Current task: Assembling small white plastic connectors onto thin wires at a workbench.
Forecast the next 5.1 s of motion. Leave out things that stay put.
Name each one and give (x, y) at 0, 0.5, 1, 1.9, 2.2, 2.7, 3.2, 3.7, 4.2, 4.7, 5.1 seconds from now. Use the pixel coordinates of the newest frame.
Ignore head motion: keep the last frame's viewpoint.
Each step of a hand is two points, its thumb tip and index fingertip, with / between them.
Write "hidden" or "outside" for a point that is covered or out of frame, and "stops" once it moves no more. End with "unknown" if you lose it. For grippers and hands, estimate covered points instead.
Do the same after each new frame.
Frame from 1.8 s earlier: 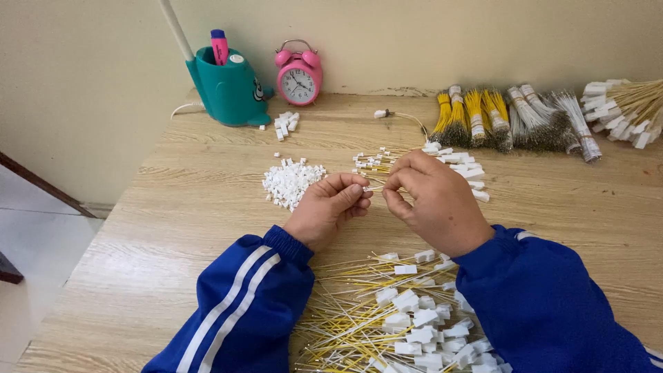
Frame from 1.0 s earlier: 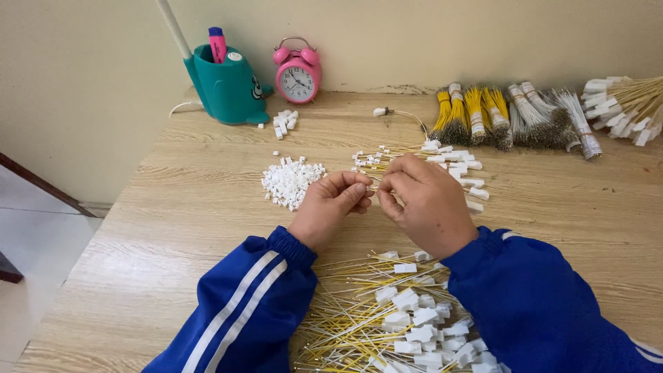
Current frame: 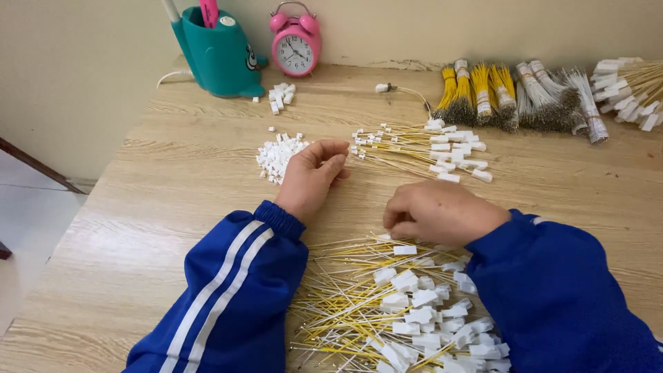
yellow and white wire harness with white plug: (348, 242) (348, 239) (382, 194) (403, 147) (401, 147) (398, 155) (367, 170) (365, 169) (364, 169) (371, 169) (370, 170)
left hand: (343, 157)/(347, 144) (345, 161)/(349, 150) (360, 155)/(374, 168) (354, 182)/(362, 164) (340, 148)/(355, 155) (343, 159)/(349, 150) (355, 170)/(357, 151) (353, 177)/(358, 153) (352, 178)/(352, 151) (309, 150)/(314, 135) (329, 161)/(329, 158)
right hand: (392, 236)/(395, 230) (387, 237)/(390, 228) (427, 181)/(423, 178) (460, 144)/(454, 136) (455, 145)/(451, 137) (449, 152)/(445, 149) (369, 173)/(367, 170) (372, 172)/(370, 176) (373, 171)/(368, 171) (380, 172)/(376, 170) (378, 174)/(374, 173)

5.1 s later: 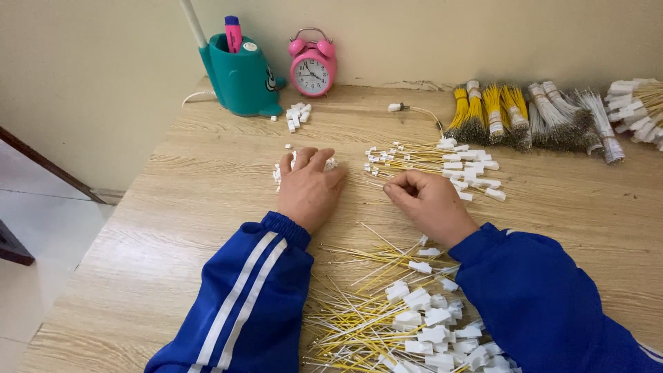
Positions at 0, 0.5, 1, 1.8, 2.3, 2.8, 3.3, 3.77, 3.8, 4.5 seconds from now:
yellow and white wire harness with white plug: (383, 186) (389, 180) (393, 176) (391, 176) (391, 176) (390, 178) (388, 178) (382, 188) (381, 188) (392, 178)
left hand: (343, 177)/(343, 174) (363, 173)/(366, 165) (367, 165)/(369, 161) (368, 168)/(372, 165) (368, 169)/(373, 165) (370, 169)/(374, 166) (372, 172)/(375, 169) (360, 166)/(363, 163) (360, 166)/(363, 163) (368, 171)/(372, 168)
right hand: (392, 190)/(387, 190) (396, 186)/(395, 182) (399, 177)/(399, 175) (401, 180)/(400, 182) (401, 177)/(400, 181) (398, 179)/(398, 183) (396, 180)/(393, 180) (386, 196)/(383, 193) (386, 197)/(383, 194) (399, 181)/(399, 181)

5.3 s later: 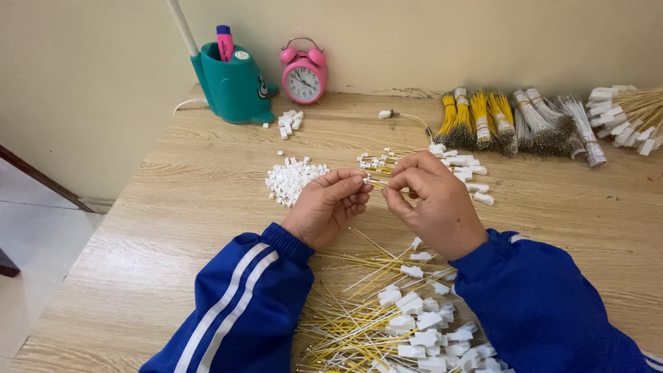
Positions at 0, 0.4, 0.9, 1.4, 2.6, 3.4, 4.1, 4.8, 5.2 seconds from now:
yellow and white wire harness with white plug: (381, 184) (382, 184) (382, 185) (383, 185) (383, 186) (400, 187) hidden hidden hidden
yellow and white wire harness with white plug: (381, 269) (381, 269) (381, 269) (381, 269) (381, 269) (381, 269) (386, 225) (406, 187) (406, 188)
left hand: (360, 178)/(365, 175) (361, 179)/(365, 175) (360, 180)/(364, 175) (361, 179)/(365, 175) (363, 182)/(367, 178) (354, 182)/(354, 177) (362, 184)/(377, 180) (339, 163)/(356, 172) (350, 175)/(361, 188)
right hand: (389, 186)/(390, 189) (391, 188)/(390, 189) (391, 189)/(390, 190) (391, 187)/(393, 193) (389, 187)/(393, 193) (419, 236)/(409, 231) (418, 224)/(416, 230) (437, 190)/(431, 197) (444, 189)/(439, 190)

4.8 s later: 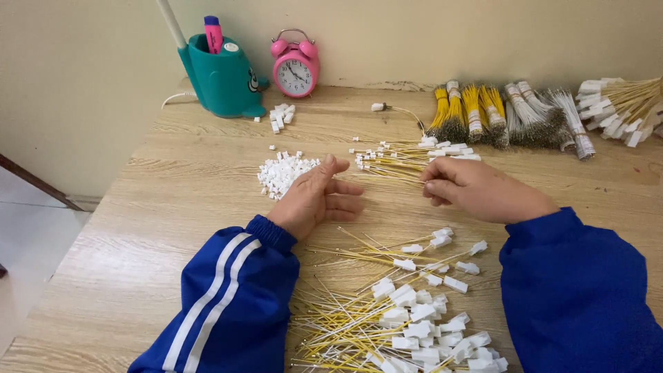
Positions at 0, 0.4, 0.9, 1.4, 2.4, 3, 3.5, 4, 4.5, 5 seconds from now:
yellow and white wire harness with white plug: (399, 179) (399, 180) (397, 182) (369, 185) (372, 188) (372, 187) stops
left hand: (331, 156)/(349, 166) (343, 168)/(354, 181) (348, 174)/(351, 182) (365, 182)/(369, 186) (315, 187)/(314, 180) (346, 181)/(346, 170) (354, 180)/(353, 164) (354, 179)/(352, 167) (354, 179)/(355, 168) (354, 182)/(358, 172)
right hand: (430, 183)/(423, 190) (436, 181)/(432, 183) (436, 190)/(433, 193) (374, 184)/(372, 191) (377, 188)/(375, 188) (380, 190)/(377, 183) (379, 188)/(375, 185) (381, 189)/(379, 184) (384, 185)/(380, 182) (385, 181)/(383, 184)

